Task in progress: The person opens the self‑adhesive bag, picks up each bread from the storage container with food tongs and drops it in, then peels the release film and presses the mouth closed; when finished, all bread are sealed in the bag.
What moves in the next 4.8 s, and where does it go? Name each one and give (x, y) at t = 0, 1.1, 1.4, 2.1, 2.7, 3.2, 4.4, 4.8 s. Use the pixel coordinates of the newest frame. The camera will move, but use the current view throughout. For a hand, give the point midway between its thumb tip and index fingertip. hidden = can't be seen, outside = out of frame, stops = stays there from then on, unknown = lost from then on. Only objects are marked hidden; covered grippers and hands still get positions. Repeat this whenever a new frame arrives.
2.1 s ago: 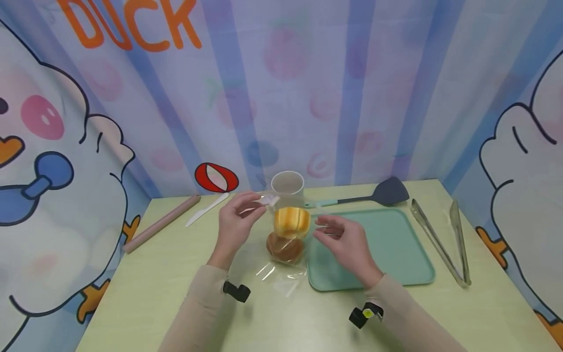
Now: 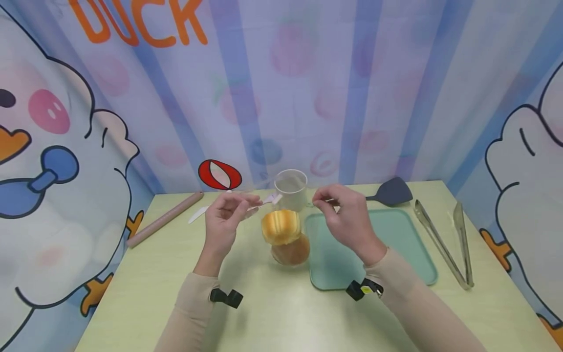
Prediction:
clear plastic bag with two breads: (285, 235) (273, 244) (276, 244) (283, 249) (287, 250) (290, 251) (295, 249) (295, 250)
left hand: (248, 200) (236, 204) (239, 204) (282, 204) (299, 197) (291, 192) (293, 197) (292, 198)
right hand: (312, 198) (303, 200) (301, 200) (295, 202) stops

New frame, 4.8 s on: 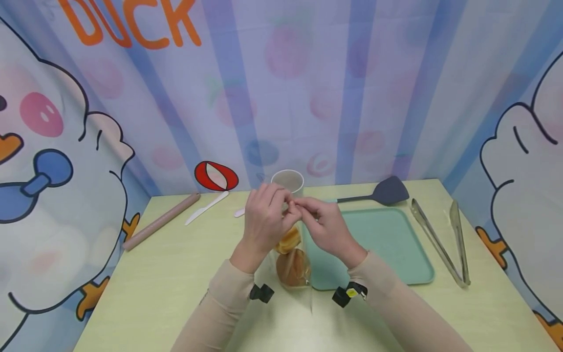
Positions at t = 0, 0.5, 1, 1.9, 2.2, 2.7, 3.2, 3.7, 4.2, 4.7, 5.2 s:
thin clear release film strip: hidden hidden hidden hidden hidden hidden hidden (261, 193) (256, 193) (258, 202) (250, 209)
left hand: (287, 198) (275, 194) (297, 200) (294, 197) (291, 195) (288, 196) (278, 192) (251, 189) (248, 199) (252, 205) (239, 212)
right hand: (291, 203) (293, 203) (294, 201) (292, 204) (290, 203) (288, 205) (290, 205) (305, 196) (307, 194) stops

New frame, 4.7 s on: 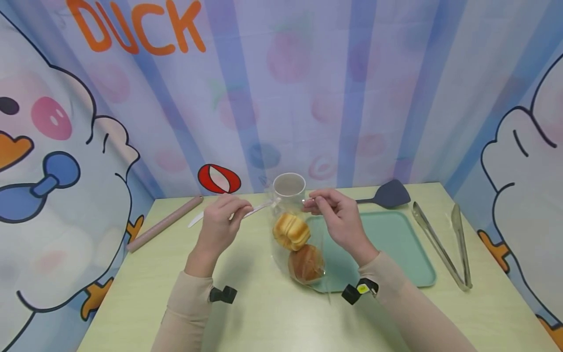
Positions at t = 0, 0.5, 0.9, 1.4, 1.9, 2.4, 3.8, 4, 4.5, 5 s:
clear plastic bag with two breads: (298, 245) (300, 245) (297, 246) (298, 245) (302, 243) (299, 244) (297, 239) (292, 241) (285, 244) (286, 242)
thin clear release film strip: (260, 203) (252, 211) (224, 204) (213, 205) (219, 216) (206, 222) (229, 224) hidden hidden hidden
left hand: (254, 207) (241, 213) (210, 200) (191, 200) (209, 212) (203, 214) (228, 226) (246, 214) (247, 210) (244, 205)

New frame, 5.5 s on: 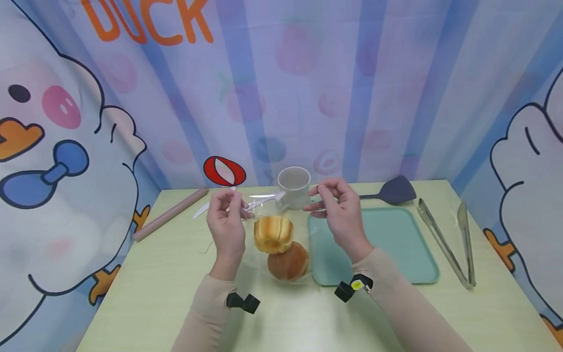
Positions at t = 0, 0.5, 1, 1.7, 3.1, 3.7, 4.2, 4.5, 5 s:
clear plastic bag with two breads: (280, 245) (281, 246) (292, 242) (283, 247) (283, 240) (276, 246) (277, 248) (277, 246) (280, 242)
left hand: (241, 193) (247, 194) (256, 207) (246, 196) (249, 210) (241, 207) (236, 214) (234, 217) (240, 218)
right hand: (315, 186) (312, 188) (312, 186) (311, 187) (303, 201) (307, 200) (316, 203) (315, 204) (307, 204)

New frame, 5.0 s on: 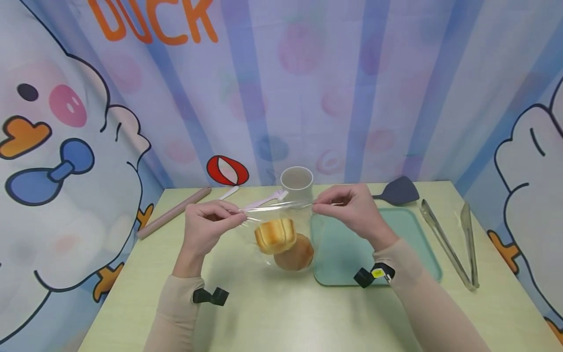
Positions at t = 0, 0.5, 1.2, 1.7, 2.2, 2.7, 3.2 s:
clear plastic bag with two breads: (283, 242) (283, 246) (280, 250) (263, 248) (270, 245) (281, 251) (279, 255)
left hand: (243, 218) (233, 210) (263, 203) (246, 200) (237, 199) (245, 197) (252, 206)
right hand: (310, 204) (318, 205) (289, 207) (295, 221) (302, 208) (303, 198) (301, 209)

